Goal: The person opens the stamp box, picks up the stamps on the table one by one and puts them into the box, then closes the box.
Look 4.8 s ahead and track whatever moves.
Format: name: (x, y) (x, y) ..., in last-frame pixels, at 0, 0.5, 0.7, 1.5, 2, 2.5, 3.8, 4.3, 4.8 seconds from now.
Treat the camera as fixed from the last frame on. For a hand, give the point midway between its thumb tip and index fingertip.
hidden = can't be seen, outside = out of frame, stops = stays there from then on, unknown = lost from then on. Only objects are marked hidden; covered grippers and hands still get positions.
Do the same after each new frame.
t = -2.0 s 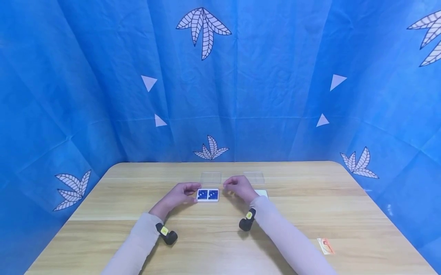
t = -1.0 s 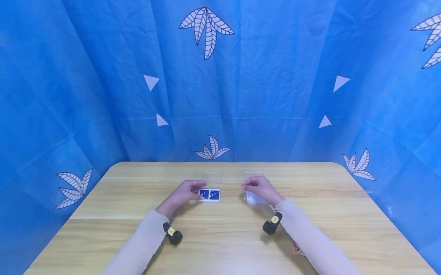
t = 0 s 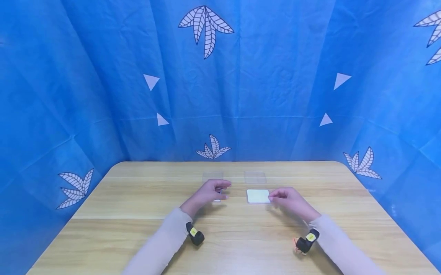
left hand: (227, 191) (238, 192) (241, 193) (248, 192) stops
right hand: (268, 200) (284, 206) (286, 208) (305, 218) (316, 225) (323, 233) (329, 241) stops

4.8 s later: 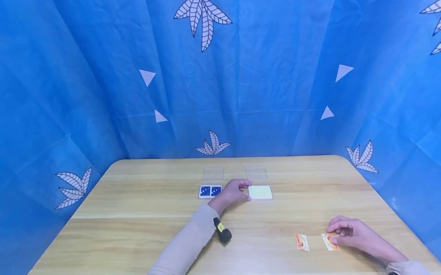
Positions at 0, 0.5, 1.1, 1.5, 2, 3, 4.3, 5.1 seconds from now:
orange and white stamp: (330, 241) (330, 241) (331, 240) (329, 241) (329, 240) (327, 237) (295, 208) (274, 194)
right hand: (329, 237) (331, 237) (331, 237) (329, 238) (328, 236) (328, 235) (295, 203) (275, 191)

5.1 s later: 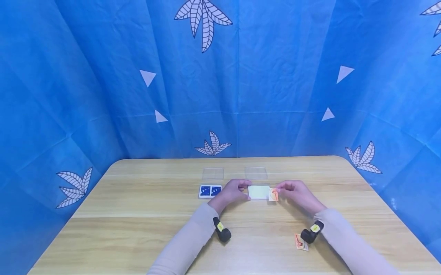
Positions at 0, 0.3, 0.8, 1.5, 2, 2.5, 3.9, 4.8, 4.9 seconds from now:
orange and white stamp: (274, 195) (268, 191) (259, 189) (254, 191) stops
right hand: (275, 191) (269, 188) (262, 185) (257, 187) (256, 187) (256, 187) (271, 192) (295, 215) (296, 217)

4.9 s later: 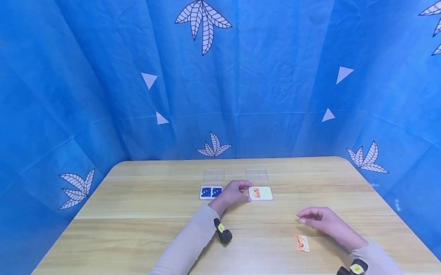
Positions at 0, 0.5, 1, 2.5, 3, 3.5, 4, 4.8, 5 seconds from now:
orange and white stamp: (302, 243) (302, 243) (303, 243) (303, 243) (302, 243) (302, 242) (297, 236) (281, 209) (276, 203)
right hand: (297, 218) (302, 231) (303, 239) (302, 240) (301, 241) (301, 237) (296, 230) (283, 205) (279, 200)

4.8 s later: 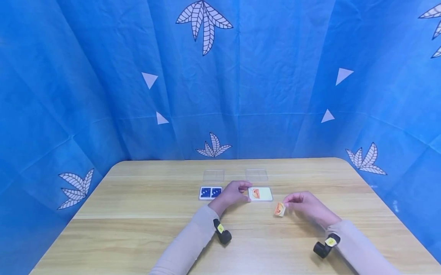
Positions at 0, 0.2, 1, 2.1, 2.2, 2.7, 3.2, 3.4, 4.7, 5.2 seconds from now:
orange and white stamp: (280, 209) (276, 203) (268, 193) stops
right hand: (283, 206) (278, 200) (270, 190) (266, 187) (266, 187) (265, 183) (265, 174) (264, 172) (261, 175) (261, 177)

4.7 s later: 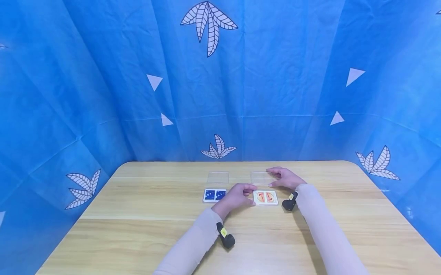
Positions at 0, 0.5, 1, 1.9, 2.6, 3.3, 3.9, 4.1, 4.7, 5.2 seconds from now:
clear plastic box lid: (262, 178) (262, 179) (262, 178) (267, 182) (270, 195) (266, 197) stops
right hand: (266, 178) (266, 179) (267, 178) (272, 181) (275, 192) (272, 198) stops

